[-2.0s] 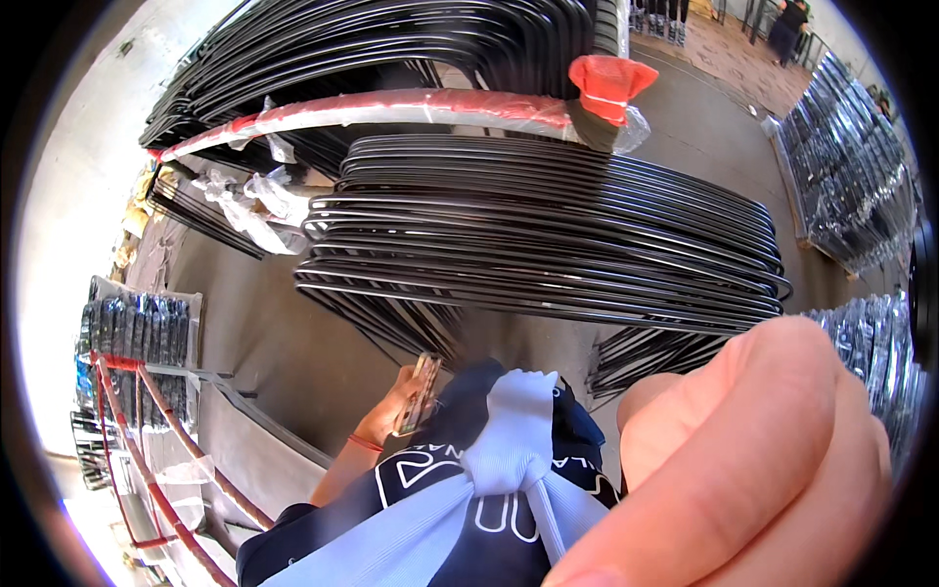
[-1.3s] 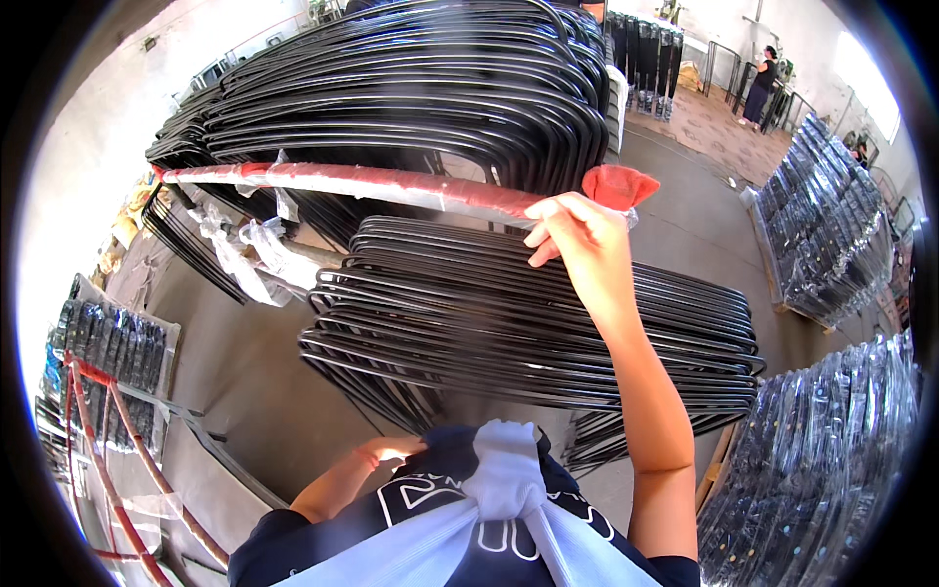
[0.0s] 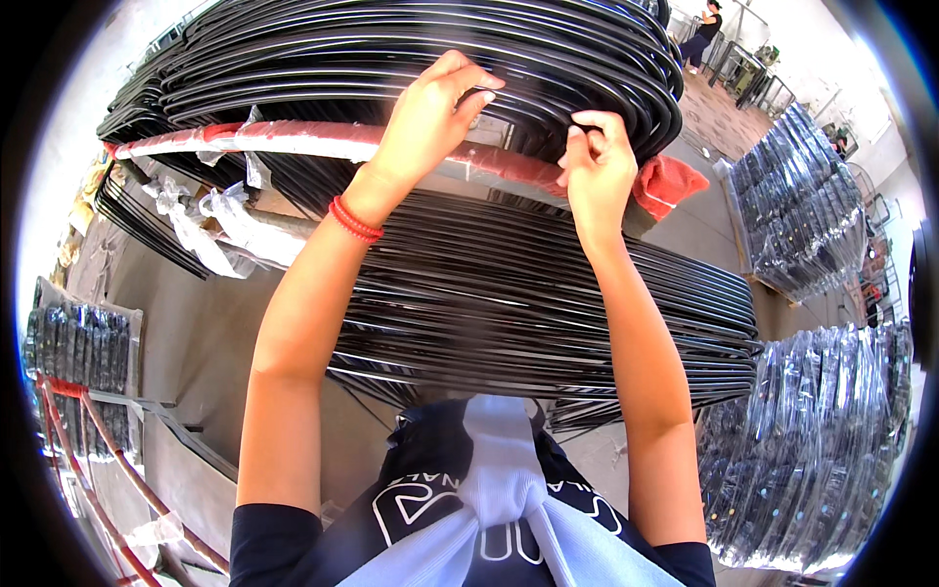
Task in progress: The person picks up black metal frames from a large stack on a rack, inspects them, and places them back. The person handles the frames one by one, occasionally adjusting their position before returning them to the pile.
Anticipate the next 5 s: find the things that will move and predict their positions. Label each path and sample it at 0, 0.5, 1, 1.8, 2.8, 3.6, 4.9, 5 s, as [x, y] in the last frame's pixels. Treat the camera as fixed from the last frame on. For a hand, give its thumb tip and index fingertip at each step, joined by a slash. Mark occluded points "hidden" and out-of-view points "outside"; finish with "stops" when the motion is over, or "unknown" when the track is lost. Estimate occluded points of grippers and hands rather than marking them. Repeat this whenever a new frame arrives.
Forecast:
left hand: [490, 98]/[498, 82] [489, 97]/[494, 80] [485, 96]/[492, 85] [436, 302]/[425, 276] [268, 434]/[273, 422] [168, 445]/[172, 433] [129, 183]/[125, 159] [127, 167]/[121, 143]
right hand: [573, 133]/[579, 128] [581, 151]/[588, 121] [541, 166]/[564, 189] [481, 254]/[458, 253] [212, 388]/[197, 390] [118, 385]/[116, 381] [131, 150]/[122, 127] [133, 140]/[125, 118]

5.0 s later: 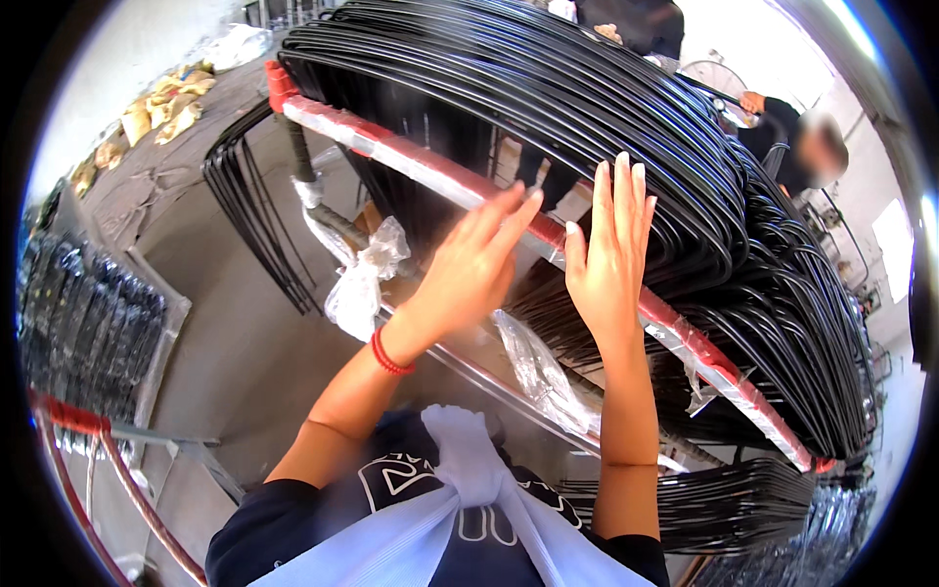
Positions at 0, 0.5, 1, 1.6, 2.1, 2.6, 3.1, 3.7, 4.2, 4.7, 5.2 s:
left hand: [504, 256]/[539, 200] [517, 187]/[568, 149] [512, 189]/[535, 127] [513, 182]/[515, 113] [467, 138]/[466, 76] [472, 135]/[471, 78] [477, 133]/[478, 79] [479, 135]/[479, 78] [469, 147]/[458, 84] [498, 259]/[501, 251] [580, 548]/[579, 546]
right hand: [578, 228]/[606, 167] [586, 208]/[597, 155] [583, 204]/[597, 157] [591, 202]/[610, 165] [603, 201]/[618, 165] [603, 196]/[624, 168] [605, 196]/[627, 167] [606, 196]/[629, 170] [585, 198]/[596, 165] [509, 356]/[518, 329] outside

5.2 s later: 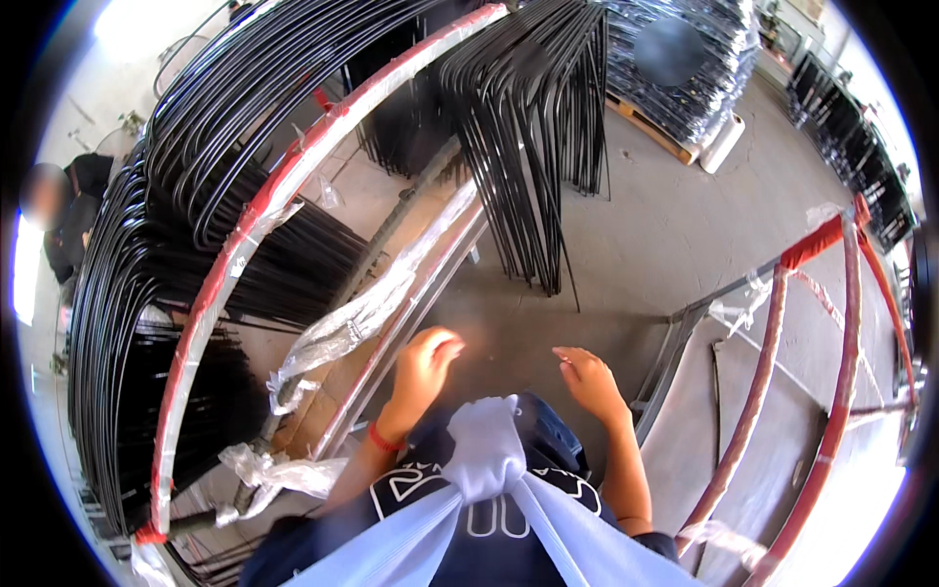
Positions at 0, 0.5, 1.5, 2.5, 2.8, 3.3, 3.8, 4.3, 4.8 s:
black U-shaped metal frame: hidden hidden [533, 49] [535, 46] [542, 48] [544, 41] stops
left hand: [457, 344]/[456, 344] [573, 260]/[569, 254] [486, 104]/[478, 94] [503, 95]/[492, 84] [505, 94]/[494, 86] [497, 112]/[491, 104] stops
right hand: [565, 367]/[558, 352] [617, 354]/[608, 340] [581, 105]/[566, 85] [515, 66]/[510, 65] [547, 46]/[541, 39] [582, 103]/[572, 90] [579, 126]/[556, 87] [570, 130]/[550, 90] [570, 134]/[549, 90]

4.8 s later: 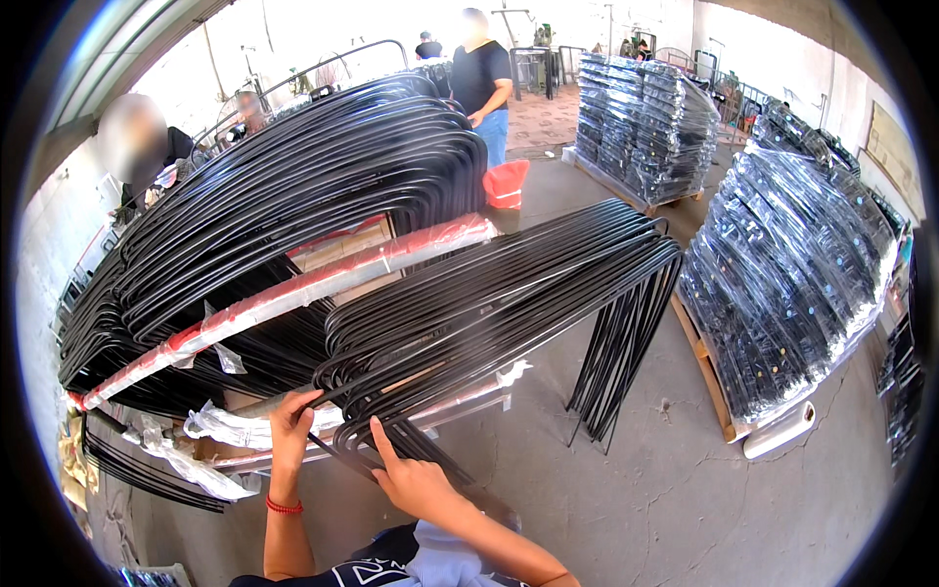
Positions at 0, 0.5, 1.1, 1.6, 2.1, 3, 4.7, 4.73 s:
black U-shaped metal frame: [506, 302] [505, 305] [513, 306] [504, 311] [431, 366] [415, 374] [405, 340] [406, 338]
right hand: [378, 475]/[382, 418] [383, 475]/[381, 418] [379, 467]/[376, 413] [382, 460]/[377, 413] [359, 478]/[350, 423] [334, 462]/[317, 414] [342, 452]/[336, 441] [343, 452]/[337, 441]

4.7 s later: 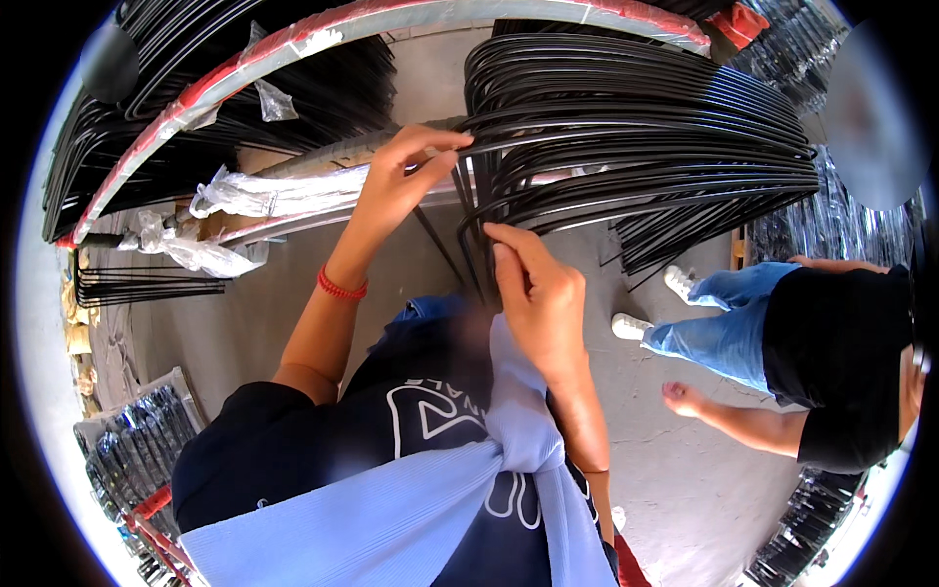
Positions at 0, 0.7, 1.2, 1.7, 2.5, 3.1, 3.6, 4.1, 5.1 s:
black U-shaped metal frame: [643, 122] [644, 112] [645, 106] [633, 103] [646, 110] [630, 98] stops
bundle of black metal frames: [648, 175] [648, 175] [648, 175] [648, 175] [661, 146] [682, 150] [673, 124] [675, 150] [675, 150]
left hand: [453, 159]/[464, 134] [450, 128]/[452, 122] [456, 107]/[466, 98] [406, 159]/[429, 140] [439, 168]/[467, 147] [546, 179]/[536, 130] [670, 205]/[677, 159] [685, 195]/[697, 157] [803, 179]/[819, 165]
right hand: [500, 251]/[494, 232] [512, 260]/[507, 229] [512, 244]/[512, 187] [572, 219]/[576, 201] [470, 216]/[483, 177] [598, 333]/[592, 302] [674, 390]/[673, 365] [710, 371]/[710, 345] [783, 269]/[776, 254]

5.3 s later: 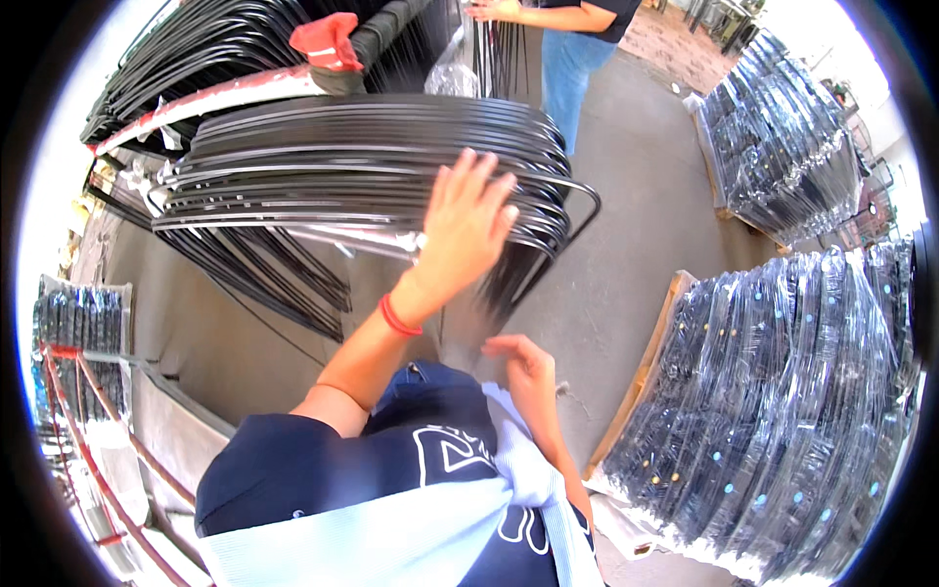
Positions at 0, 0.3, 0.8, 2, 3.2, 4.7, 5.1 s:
black U-shaped metal frame: [381, 164] [381, 164] [367, 149] [404, 168] stops
bundle of black metal frames: [359, 203] [359, 203] [359, 203] [359, 203] [399, 206] [353, 197] [407, 152]
left hand: [506, 209]/[509, 173] [503, 199]/[489, 162] [500, 204]/[494, 173] [506, 230]/[492, 201] [476, 238]/[483, 234] [449, 257]/[436, 254] [417, 279]/[389, 260]
right hand: [514, 363]/[492, 344] [587, 318]/[578, 290] [582, 192]/[582, 173] [524, 242]/[507, 215] [528, 253]/[515, 243] [558, 248]/[544, 241] [746, 194]/[775, 151]

